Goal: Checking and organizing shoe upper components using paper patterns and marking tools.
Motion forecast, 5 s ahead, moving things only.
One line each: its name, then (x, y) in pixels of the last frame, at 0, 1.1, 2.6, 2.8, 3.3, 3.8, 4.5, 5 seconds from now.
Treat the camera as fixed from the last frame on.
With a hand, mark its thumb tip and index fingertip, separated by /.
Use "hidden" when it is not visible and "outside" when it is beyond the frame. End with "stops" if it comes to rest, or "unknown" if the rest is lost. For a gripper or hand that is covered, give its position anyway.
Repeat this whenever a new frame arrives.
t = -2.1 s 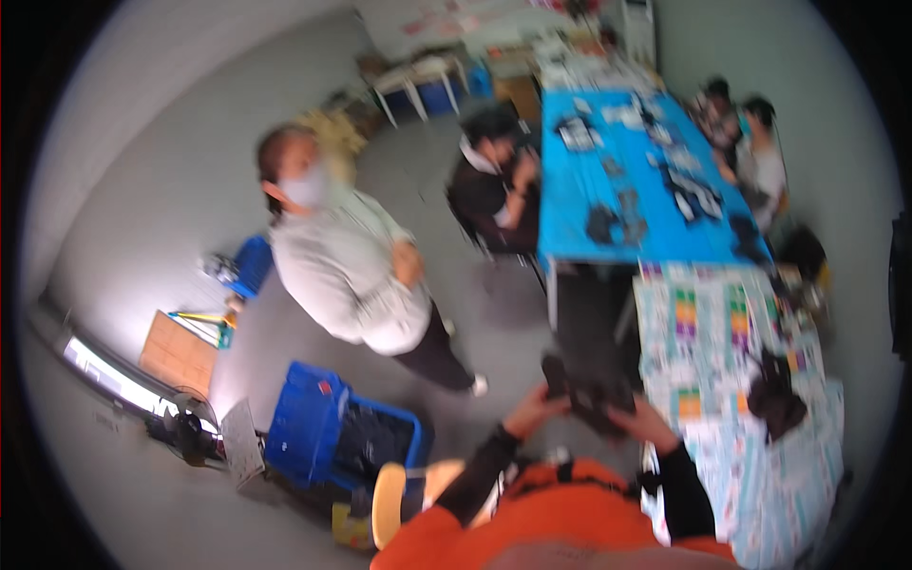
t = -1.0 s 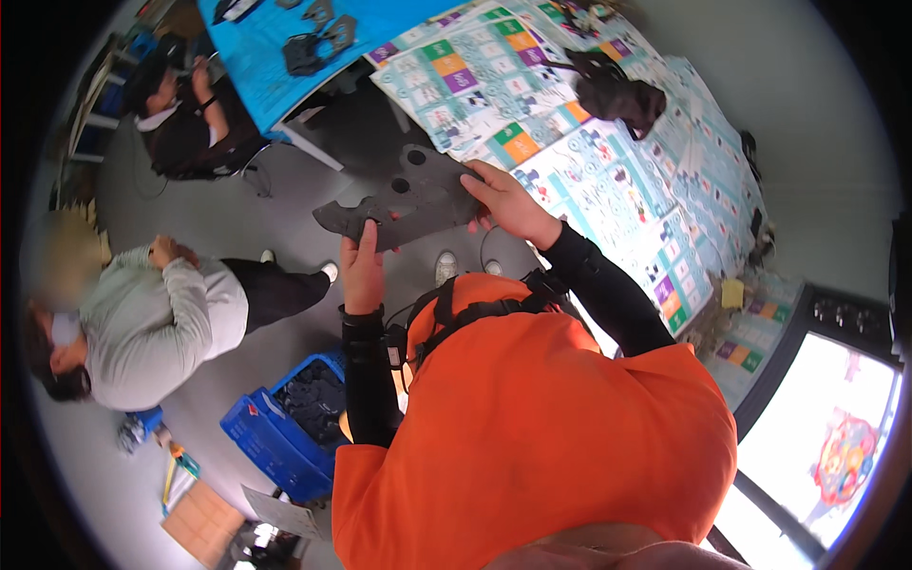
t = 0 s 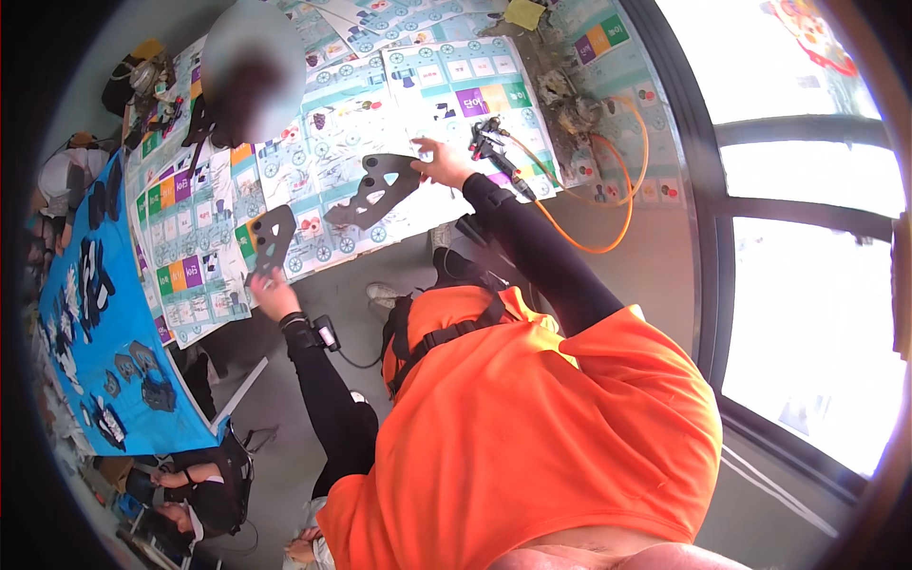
dark gray shoe upper piece with cutouts: (378, 191) (406, 161) (408, 154) stops
black spray gun with orange hose: (494, 151) (436, 186) (423, 186) (427, 184) (446, 168) (454, 150) (444, 161) (429, 169)
left hand: (275, 264)/(260, 272) (366, 190)/(357, 197) stops
right hand: (415, 164)/(413, 144) (438, 180)/(432, 175) (426, 178)/(422, 175) (434, 181)/(429, 172) (446, 165)/(444, 161) (451, 150)/(448, 144) (444, 158)/(442, 152) (430, 161)/(426, 157)

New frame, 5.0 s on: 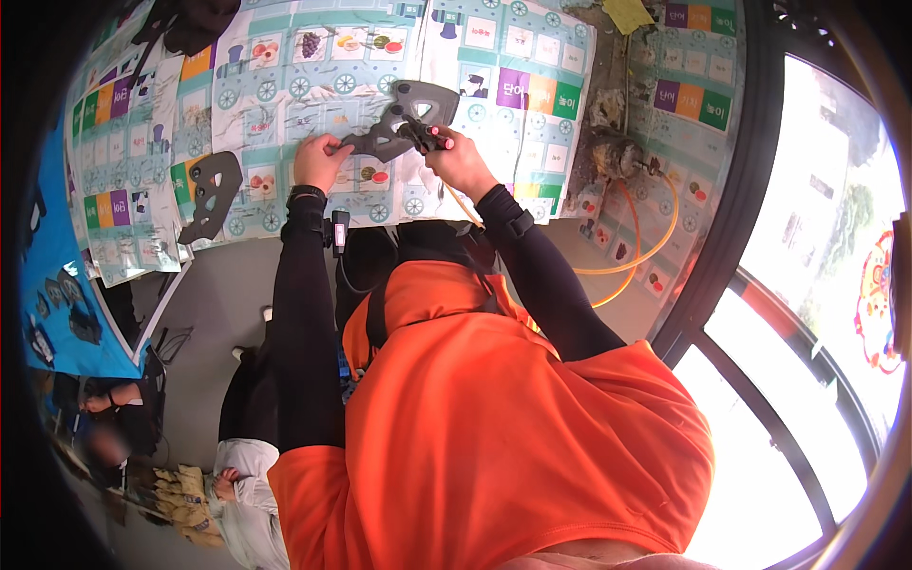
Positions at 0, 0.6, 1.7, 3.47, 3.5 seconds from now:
dark gray shoe upper piece with cutouts: (408, 118) (410, 118) (99, 350) (41, 313) (41, 313)
black spray gun with orange hose: (423, 138) (418, 145) (499, 105) hidden hidden
left hand: (350, 146)/(335, 144) (354, 144)/(339, 141) (117, 333)/(112, 334) (342, 326)/(345, 325) (336, 328)/(341, 325)
right hand: (432, 151)/(428, 139) (428, 164)/(423, 153) (477, 118)/(484, 106) (256, 131)/(254, 104) (254, 134)/(254, 114)

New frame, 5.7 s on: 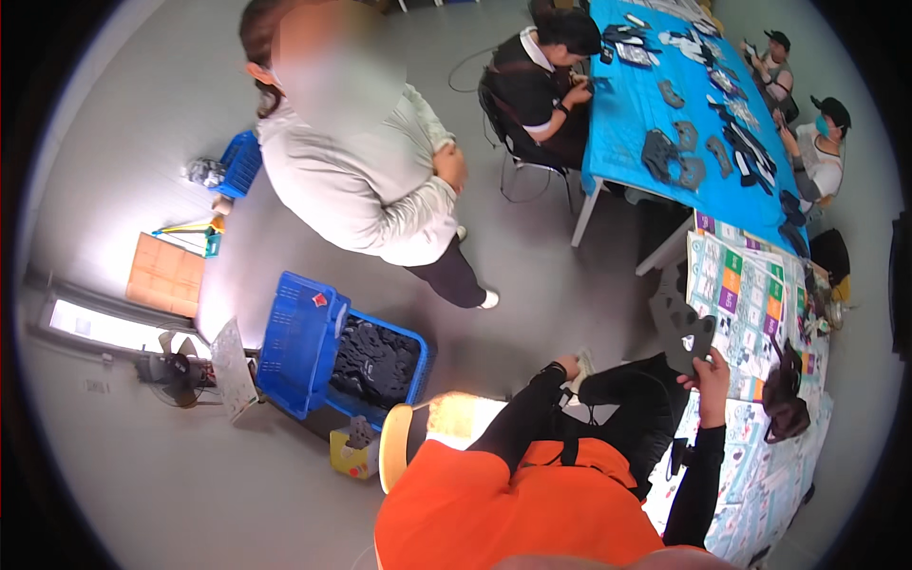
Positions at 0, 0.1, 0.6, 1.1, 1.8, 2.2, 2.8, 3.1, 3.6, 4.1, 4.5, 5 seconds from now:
dark gray shoe upper piece with cutouts: (681, 325) (675, 307) (645, 239) (657, 304) (662, 290) (674, 393) (688, 472) (693, 465) (697, 466) stops
black spray gun with orange hose: hidden hidden hidden hidden hidden (647, 520) (647, 520) (639, 519) (650, 483) (663, 464) stops
left hand: (555, 364)/(555, 347) (591, 336)/(589, 309) (604, 275)/(611, 251) (448, 418)/(448, 419) (588, 256)/(604, 275) (616, 343)/(608, 339) (656, 423)/(657, 417) (662, 421)/(663, 414) (662, 427)/(659, 417) stops
right hand: (686, 347)/(685, 334) (680, 337)/(681, 323) (638, 256)/(629, 243) (641, 309)/(640, 302) (664, 320)/(664, 313) (660, 401)/(662, 396) (663, 497)/(670, 496) (625, 523)/(642, 531) (652, 490)/(654, 485) (664, 474)/(664, 471) stops

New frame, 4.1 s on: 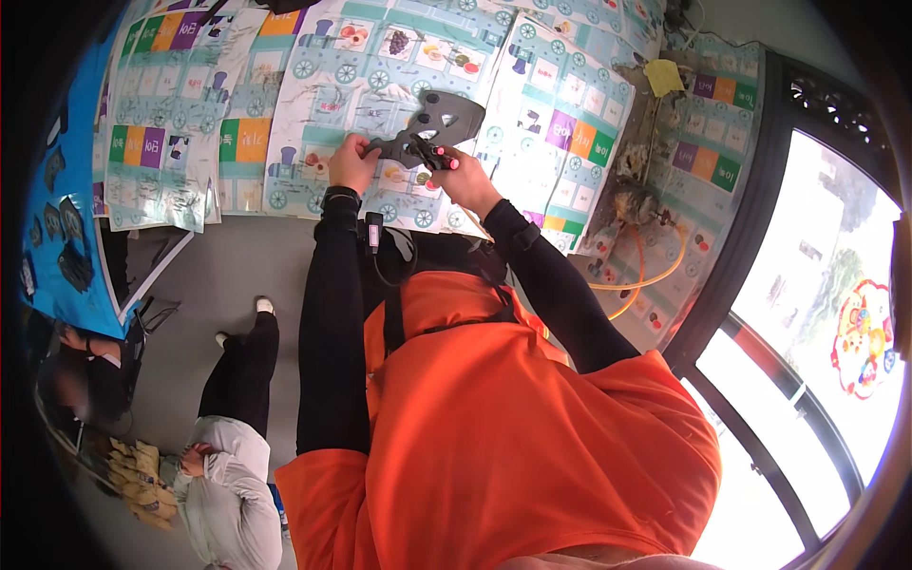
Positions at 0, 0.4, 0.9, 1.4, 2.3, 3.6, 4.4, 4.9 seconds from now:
dark gray shoe upper piece with cutouts: (435, 125) (438, 124) (437, 124) (436, 124) (432, 126) (433, 126) (438, 128) (405, 120)
black spray gun with orange hose: (429, 154) (434, 151) (434, 151) (432, 161) (475, 143) (463, 139) (444, 151) (534, 137)
left hand: (379, 148)/(365, 144) (381, 146)/(367, 141) (380, 147)/(368, 142) (379, 148)/(367, 142) (376, 148)/(363, 143) (377, 148)/(364, 143) (380, 148)/(367, 143) (361, 146)/(355, 146)
right hand: (434, 176)/(436, 160) (437, 171)/(439, 153) (435, 172)/(438, 156) (436, 180)/(437, 166) (475, 161)/(475, 154) (465, 155)/(466, 153) (450, 168)/(448, 158) (527, 160)/(536, 134)

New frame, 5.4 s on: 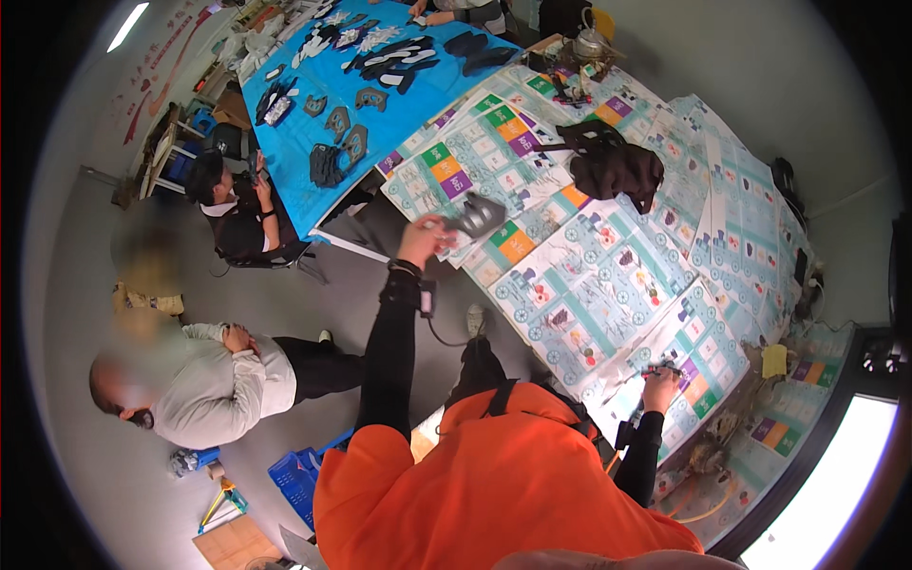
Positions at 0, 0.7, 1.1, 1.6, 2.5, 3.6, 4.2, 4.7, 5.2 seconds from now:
dark gray shoe upper piece with cutouts: (476, 217) (380, 122) (380, 122) (380, 122) (380, 122) (380, 122) (380, 122) hidden hidden
left hand: (441, 222)/(442, 219) (400, 206)/(400, 208) (409, 400)/(409, 406) (424, 433)/(424, 431) (204, 430)/(190, 388) (394, 427)/(402, 427) (415, 443)/(418, 441) (397, 435)/(398, 437) (354, 389)/(362, 389)
right hand: (652, 374)/(659, 369) (602, 307)/(602, 302) (529, 252)/(527, 251) (485, 273)/(490, 273) (390, 314)/(393, 309) (402, 293)/(408, 291) (386, 294)/(393, 291) (306, 324)/(313, 323) (254, 333)/(258, 333)

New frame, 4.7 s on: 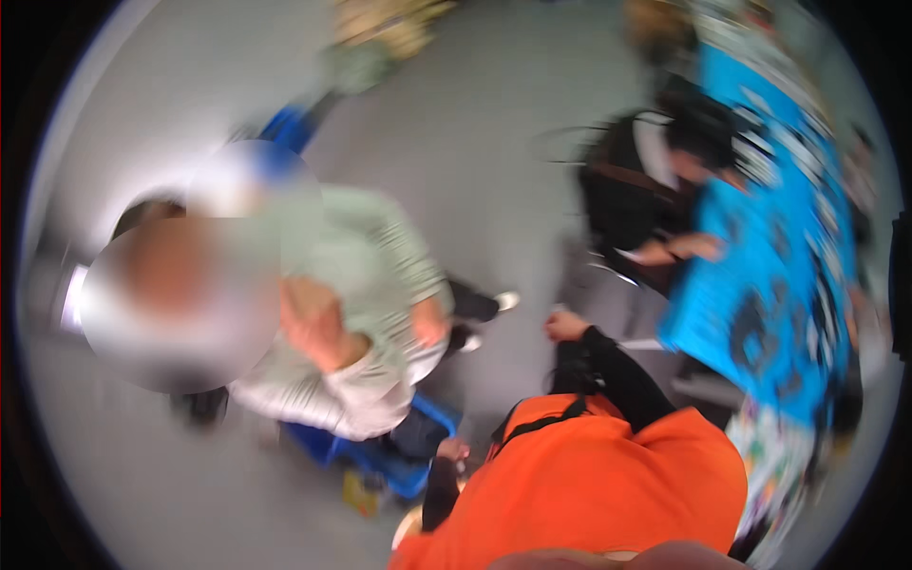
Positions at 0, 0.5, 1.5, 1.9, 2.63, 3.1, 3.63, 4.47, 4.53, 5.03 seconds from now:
left hand: (466, 453)/(463, 451) (499, 409)/(502, 415) (435, 277)/(433, 287) (401, 190)/(402, 193) (443, 65)/(443, 67) (438, 56)/(439, 61) (442, 8)/(442, 12) outside outside (440, 3)/(437, 3)
right hand: (549, 330)/(551, 332) (491, 240)/(494, 245) (533, 142)/(533, 147) (521, 96)/(522, 100) (592, 142)/(592, 146) (528, 21)/(529, 21) (524, 7)/(525, 9) outside outside outside

